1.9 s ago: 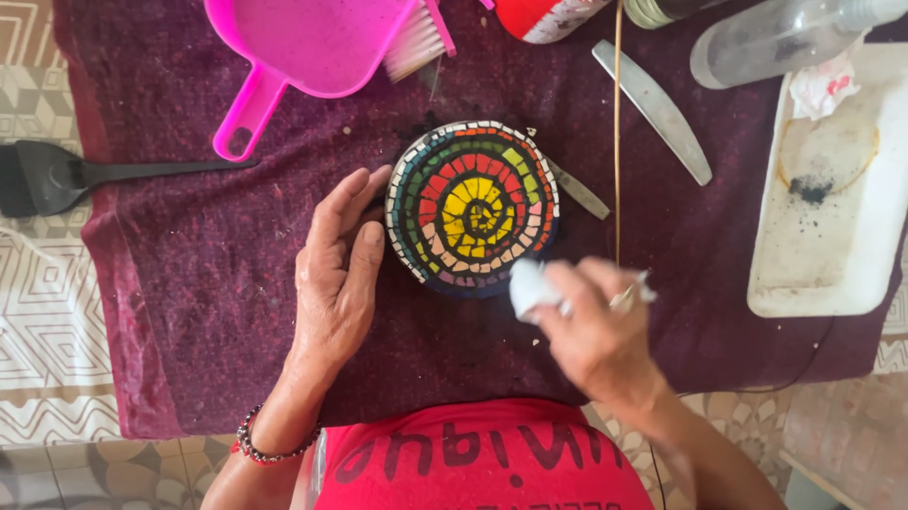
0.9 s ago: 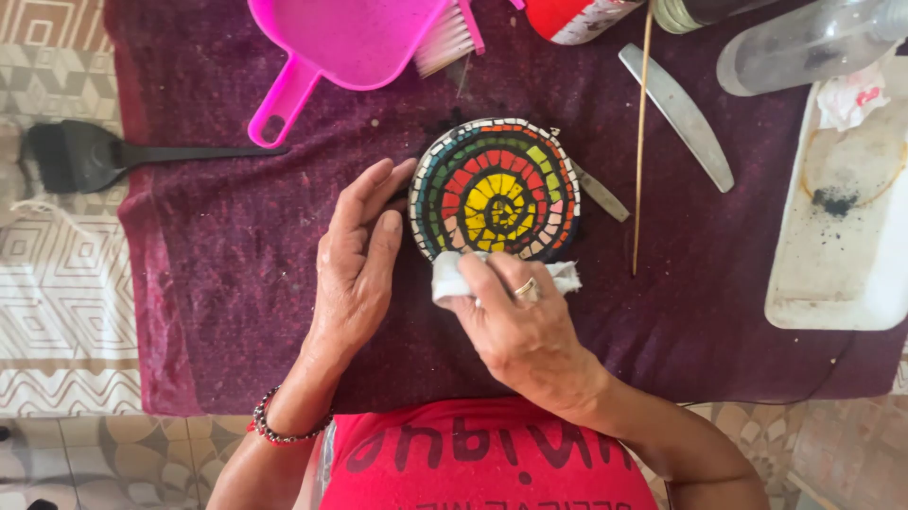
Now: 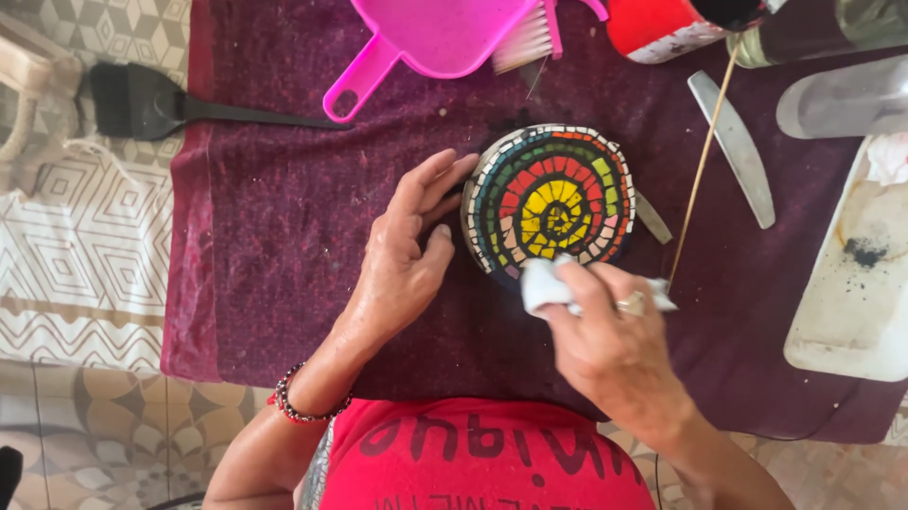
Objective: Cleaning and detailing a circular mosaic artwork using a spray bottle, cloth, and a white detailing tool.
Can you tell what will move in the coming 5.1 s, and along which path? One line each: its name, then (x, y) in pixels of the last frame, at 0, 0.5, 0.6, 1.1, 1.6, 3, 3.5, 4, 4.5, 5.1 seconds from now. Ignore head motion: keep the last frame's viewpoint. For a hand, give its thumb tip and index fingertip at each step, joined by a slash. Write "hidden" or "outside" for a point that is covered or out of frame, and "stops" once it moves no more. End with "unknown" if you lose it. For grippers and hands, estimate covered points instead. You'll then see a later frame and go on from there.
white cleaning cloth: (549, 286) (545, 276) (546, 276) (533, 273) (530, 227) (553, 266) (583, 264) (641, 231) (633, 160) (547, 269)
right hand: (544, 298)/(548, 296) (545, 280)/(540, 285) (547, 279)/(544, 284) (517, 288)/(534, 273) (523, 244)/(534, 225) (547, 277)/(551, 257) (578, 269)/(585, 271) (654, 240)/(645, 251) (635, 180)/(631, 172) (561, 266)/(567, 273)

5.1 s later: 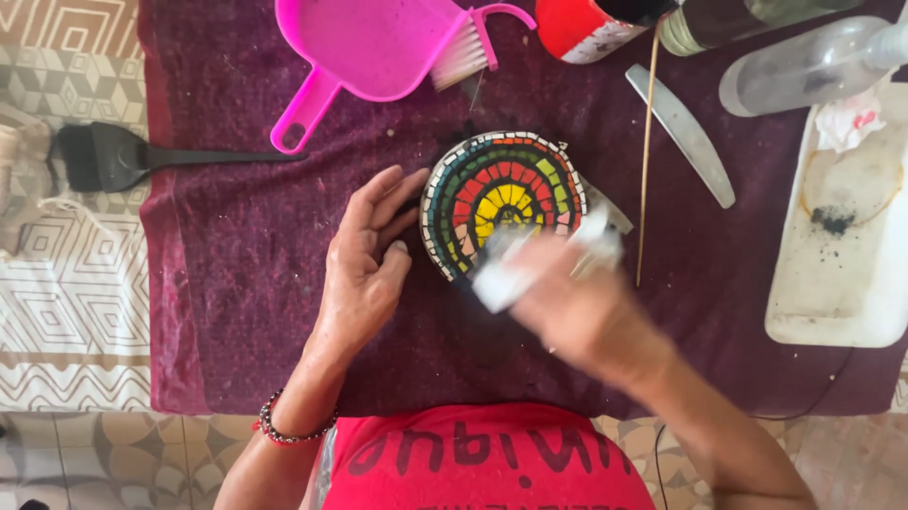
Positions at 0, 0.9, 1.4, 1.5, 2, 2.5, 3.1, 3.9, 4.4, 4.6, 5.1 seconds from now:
white cleaning cloth: (505, 273) (544, 257) (536, 249) (532, 235) (434, 241) (494, 132) (431, 206) (441, 279) (488, 179) (438, 263) (517, 152)
left hand: (407, 252)/(401, 171) (406, 253)/(399, 173) (406, 253)/(398, 173) (406, 254)/(397, 174) (399, 257)/(394, 171) (397, 259)/(395, 173) (386, 262)/(383, 173) (380, 267)/(380, 176) (390, 257)/(380, 168) stops
right hand: (517, 269)/(525, 275) (543, 261)/(547, 264) (525, 263)/(534, 269) (523, 254)/(529, 257) (450, 242)/(449, 245) (483, 161)/(481, 155) (434, 222)/(439, 214) (474, 264)/(439, 259) (487, 205)/(491, 200) (450, 261)/(450, 249) (526, 180)/(523, 178)

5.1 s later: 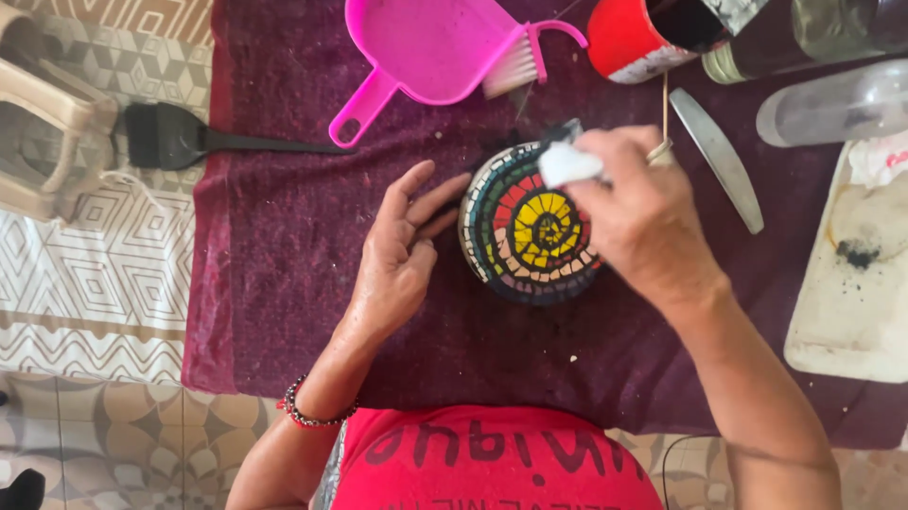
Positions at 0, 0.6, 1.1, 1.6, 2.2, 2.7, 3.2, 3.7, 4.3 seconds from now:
white cleaning cloth: (567, 160) (529, 263) (621, 226) (626, 282) (429, 217) (409, 182) (362, 201) stops
small metal tweezer-like detailing tool: (641, 221) (641, 221) (641, 221) (641, 221) (641, 221) (669, 212) (713, 197) (592, 152) (576, 164)
left hand: (430, 254)/(431, 166) (434, 251)/(434, 161) (436, 252)/(433, 162) (558, 322)/(568, 268) (434, 224)/(435, 171) (424, 190)/(440, 147) (452, 193)/(477, 147) (458, 195)/(476, 154) (456, 196)/(475, 155)
right hand: (574, 188)/(570, 186) (541, 270)/(544, 267) (607, 251)/(618, 240) (669, 288)/(658, 250) (616, 326)/(587, 331) (650, 218)/(654, 192) (697, 202)/(685, 123) (565, 159)/(580, 129) (545, 174)/(569, 139)

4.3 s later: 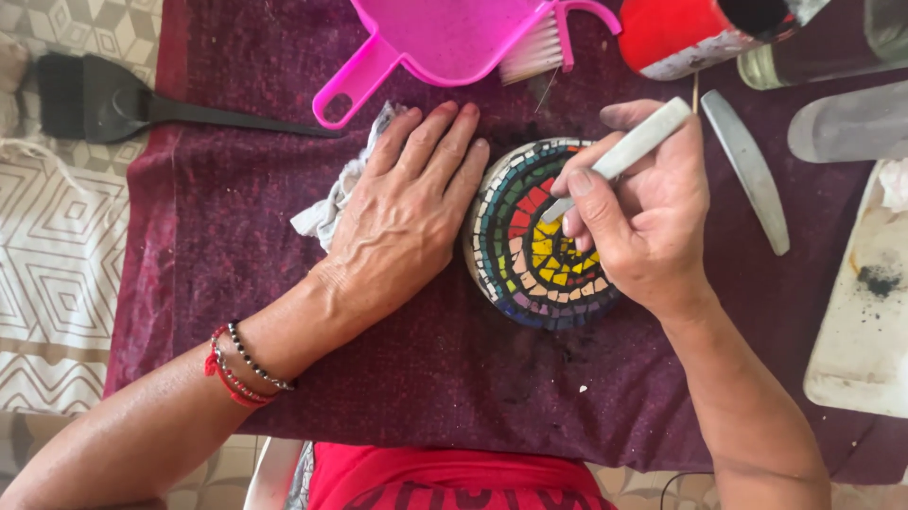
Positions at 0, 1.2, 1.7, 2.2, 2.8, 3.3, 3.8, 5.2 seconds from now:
small metal tweezer-like detailing tool: (619, 157) (613, 162) (614, 163) (619, 161) (620, 160) (626, 158) (613, 170) (630, 175)
left hand: (459, 192)/(483, 144) (493, 196)/(507, 166) stops
right hand: (576, 169)/(608, 126) (572, 171)/(608, 141) (572, 177)/(606, 146) (571, 178)/(605, 146) (573, 174)/(607, 145) (577, 172)/(612, 144) (570, 183)/(601, 152) (625, 159)/(667, 136)

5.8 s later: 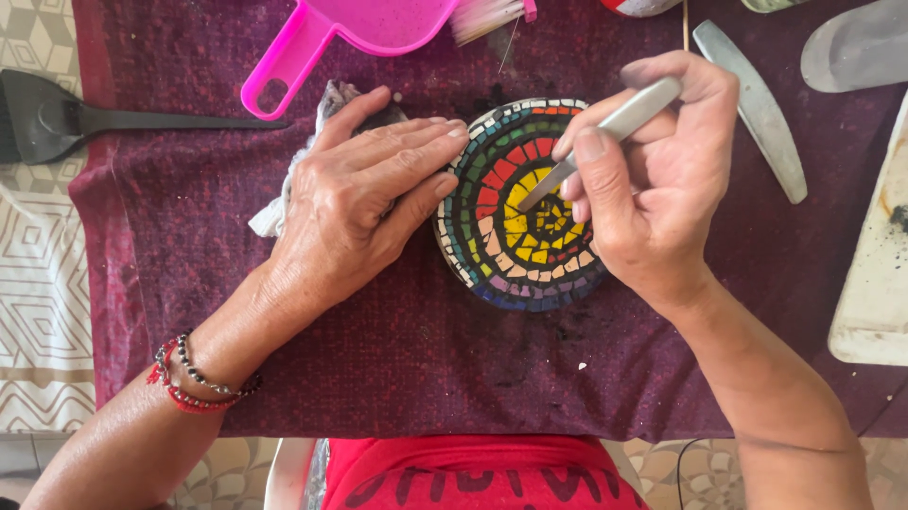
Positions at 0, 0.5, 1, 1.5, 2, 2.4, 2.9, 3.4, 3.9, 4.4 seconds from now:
right hand: (589, 123)/(637, 90) (588, 123)/(637, 91) (593, 120)/(642, 87) (597, 116)/(643, 84) (571, 137)/(624, 101) stops

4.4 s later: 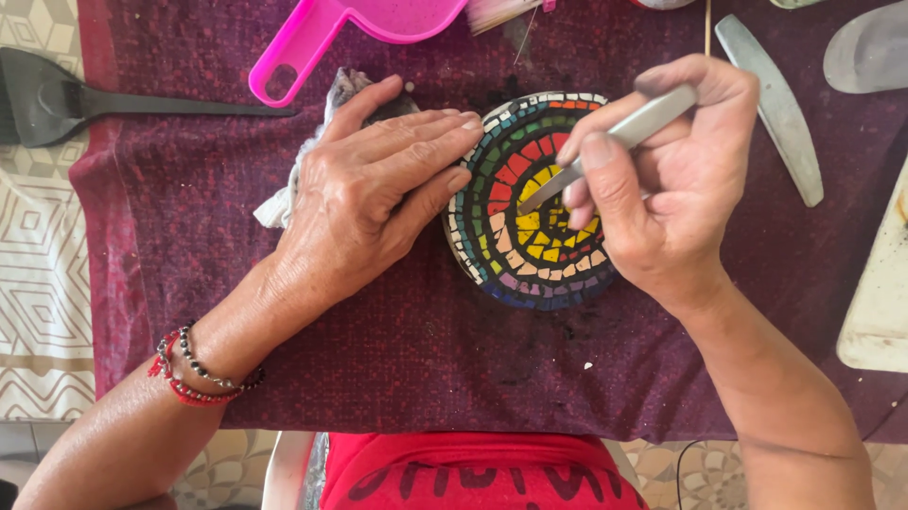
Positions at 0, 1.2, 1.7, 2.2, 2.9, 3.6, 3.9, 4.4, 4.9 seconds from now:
right hand: (592, 134)/(650, 98) (604, 134)/(655, 105) (601, 136)/(654, 107) (603, 133)/(655, 103) (593, 129)/(647, 77) (587, 140)/(637, 75) (590, 135)/(638, 72) (587, 138)/(638, 80) (573, 148)/(629, 101)

